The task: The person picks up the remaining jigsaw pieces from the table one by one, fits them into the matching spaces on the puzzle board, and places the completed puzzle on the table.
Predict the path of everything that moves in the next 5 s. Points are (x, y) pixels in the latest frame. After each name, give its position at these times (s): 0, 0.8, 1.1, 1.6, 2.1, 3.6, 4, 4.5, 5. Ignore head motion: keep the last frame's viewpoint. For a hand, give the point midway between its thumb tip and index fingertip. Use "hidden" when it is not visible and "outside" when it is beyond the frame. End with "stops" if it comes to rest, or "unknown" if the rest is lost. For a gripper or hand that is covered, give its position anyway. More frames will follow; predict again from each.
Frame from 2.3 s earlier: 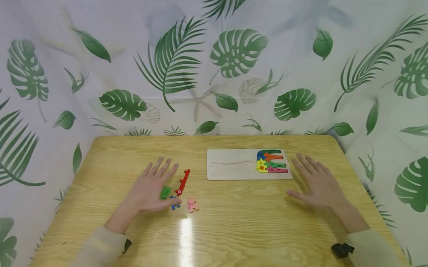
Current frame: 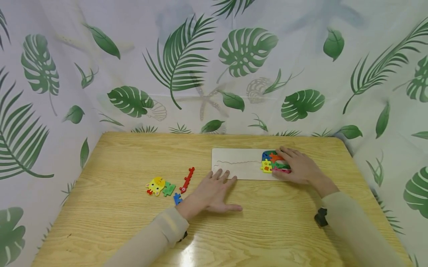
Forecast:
right hand: (276, 158) (276, 159) (277, 161) (277, 165) (278, 169) (281, 181) (279, 184) (276, 188) (273, 191)

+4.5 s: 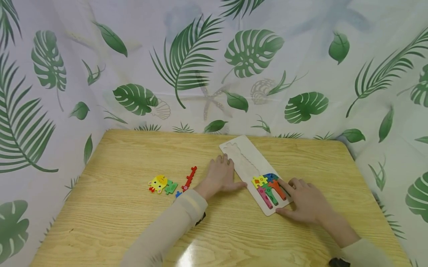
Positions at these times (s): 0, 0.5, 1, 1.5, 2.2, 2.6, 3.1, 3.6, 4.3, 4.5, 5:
wooden giraffe puzzle board: (253, 171) (252, 172) (251, 173) (250, 174) (248, 177) (247, 178) (247, 179) (245, 178) (243, 179) stops
left hand: (243, 168) (242, 167) (242, 167) (241, 169) (239, 170) (238, 171) (237, 171) (237, 172) (234, 174) (233, 174) unknown
right hand: (278, 190) (275, 192) (272, 195) (271, 190) (267, 191) (266, 195) (264, 196) (260, 196) (256, 197) (256, 197) (257, 183)

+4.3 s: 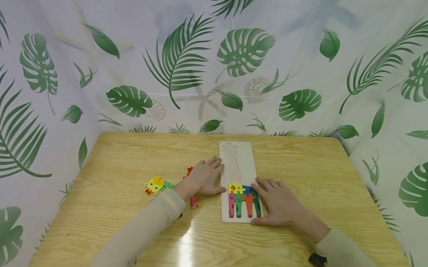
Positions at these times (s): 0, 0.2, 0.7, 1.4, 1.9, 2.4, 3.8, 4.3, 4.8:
right hand: (253, 195) (253, 196) (254, 181) (254, 170) stops

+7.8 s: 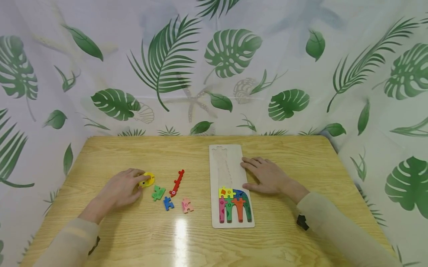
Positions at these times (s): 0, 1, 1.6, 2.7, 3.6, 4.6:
left hand: (159, 178) (158, 176) (159, 176) (162, 173) (165, 169) (160, 171)

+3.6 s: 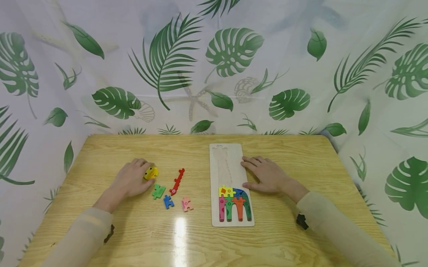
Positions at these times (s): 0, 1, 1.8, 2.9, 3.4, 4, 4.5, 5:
yellow giraffe head piece: (150, 173) (150, 172) (150, 172) (151, 170) (156, 168) (171, 162) (182, 160) (193, 160)
left hand: (166, 168) (160, 169) (161, 168) (163, 167) (167, 164) (181, 160) (192, 158) (202, 157)

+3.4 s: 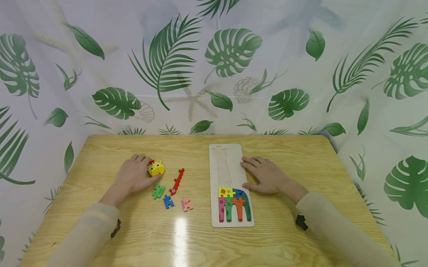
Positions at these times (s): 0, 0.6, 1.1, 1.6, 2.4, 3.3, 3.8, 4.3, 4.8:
yellow giraffe head piece: (156, 168) (171, 162) (182, 160) (193, 160) (203, 160) (215, 156) (218, 158) stops
left hand: (167, 164) (181, 160) (192, 158) (202, 157) (211, 157) (222, 155) (225, 156) stops

